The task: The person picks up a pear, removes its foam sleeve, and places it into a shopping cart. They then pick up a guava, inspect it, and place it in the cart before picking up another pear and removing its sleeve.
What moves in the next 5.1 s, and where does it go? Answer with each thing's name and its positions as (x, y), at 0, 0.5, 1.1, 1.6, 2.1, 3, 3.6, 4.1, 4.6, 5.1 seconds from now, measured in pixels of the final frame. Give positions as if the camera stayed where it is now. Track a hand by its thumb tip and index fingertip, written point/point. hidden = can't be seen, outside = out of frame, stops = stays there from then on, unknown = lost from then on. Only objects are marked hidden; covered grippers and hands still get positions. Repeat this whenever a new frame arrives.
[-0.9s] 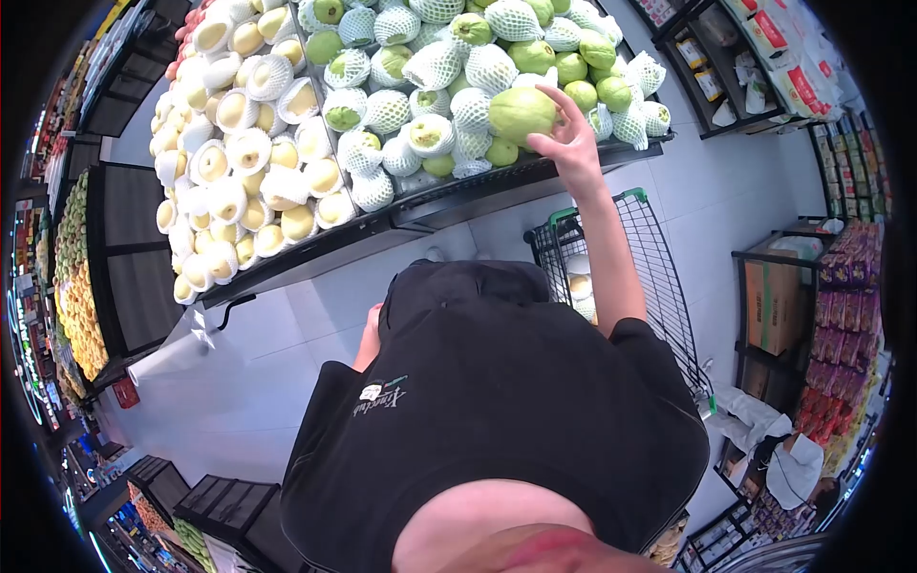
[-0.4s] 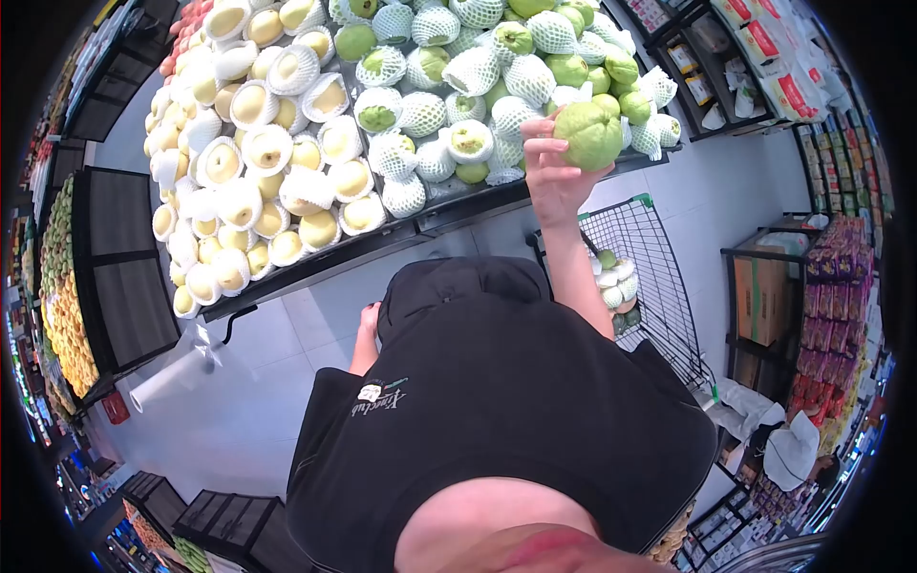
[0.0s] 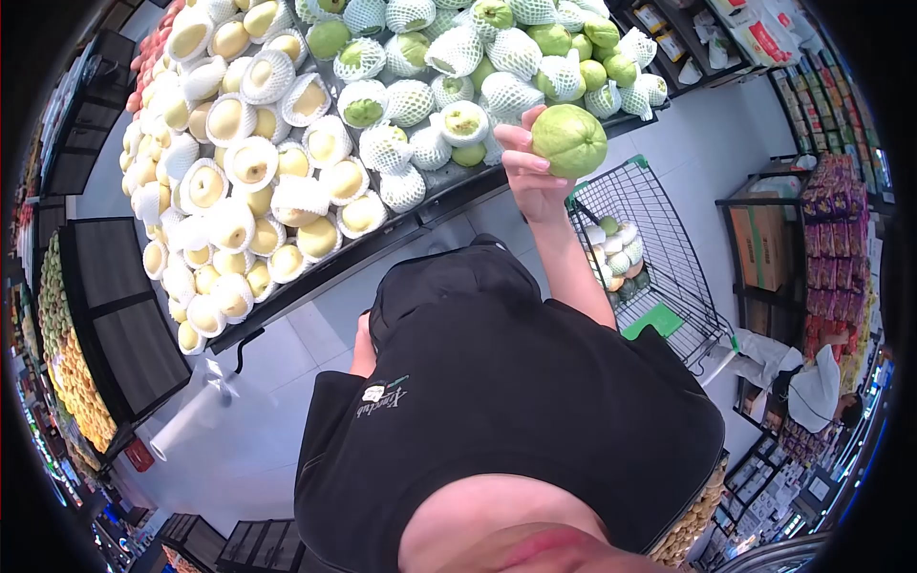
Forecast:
large green guava: (569, 140) (506, 78) (525, 92) (563, 136) (651, 189) (646, 240) (626, 209) (621, 212) stops
left hand: (383, 329)/(386, 330) (377, 319)/(381, 321) (377, 304)/(381, 305) (379, 313)/(382, 314) (390, 309)/(392, 309) (444, 353)/(441, 355) (434, 423)/(429, 427) (436, 428)/(433, 431) (436, 388)/(436, 388) (399, 396)/(404, 394)
right hand: (595, 144)/(545, 111) (505, 116)/(514, 84) (571, 113)/(512, 77) (591, 154)/(527, 112) (658, 202)/(620, 148) (639, 250)/(649, 230) (618, 210)/(633, 206) (613, 212)/(628, 213) (606, 206)/(609, 193) (301, 210)/(294, 174)

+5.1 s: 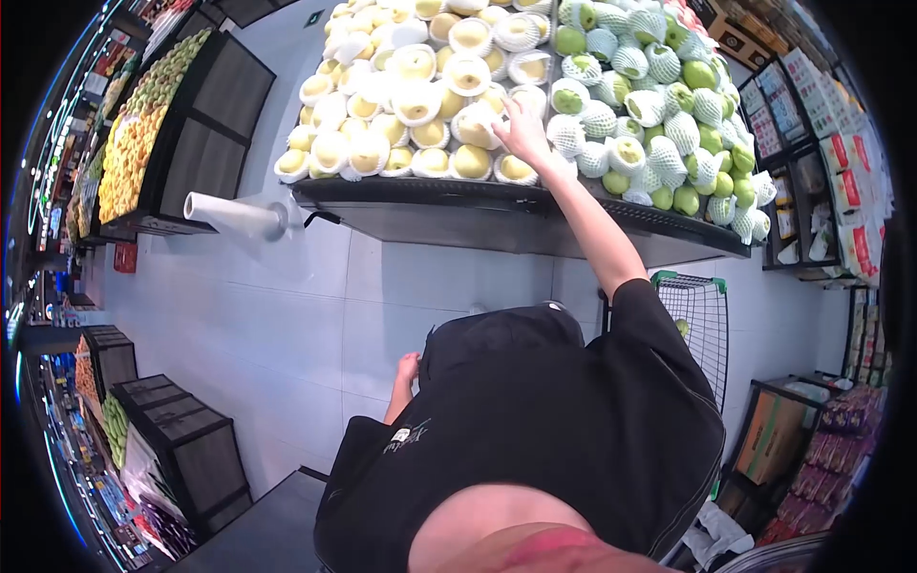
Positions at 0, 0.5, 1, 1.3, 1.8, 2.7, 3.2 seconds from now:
yellow pear in white foam sleeve: (477, 126) (470, 126) (497, 116) (497, 106) (503, 102) (456, 87) (423, 95)
left hand: (417, 351)/(421, 353) (423, 354)/(427, 354) (404, 179)/(406, 175) (513, 112)/(507, 83) (469, 92)/(464, 80) (431, 84)/(414, 61) (397, 72)/(429, 65)
right hand: (493, 125)/(505, 99) (462, 139)/(473, 102) (526, 90)/(493, 95) (525, 86)/(496, 91) (530, 85)/(489, 83) (434, 75)/(469, 59) (458, 60)/(464, 59)

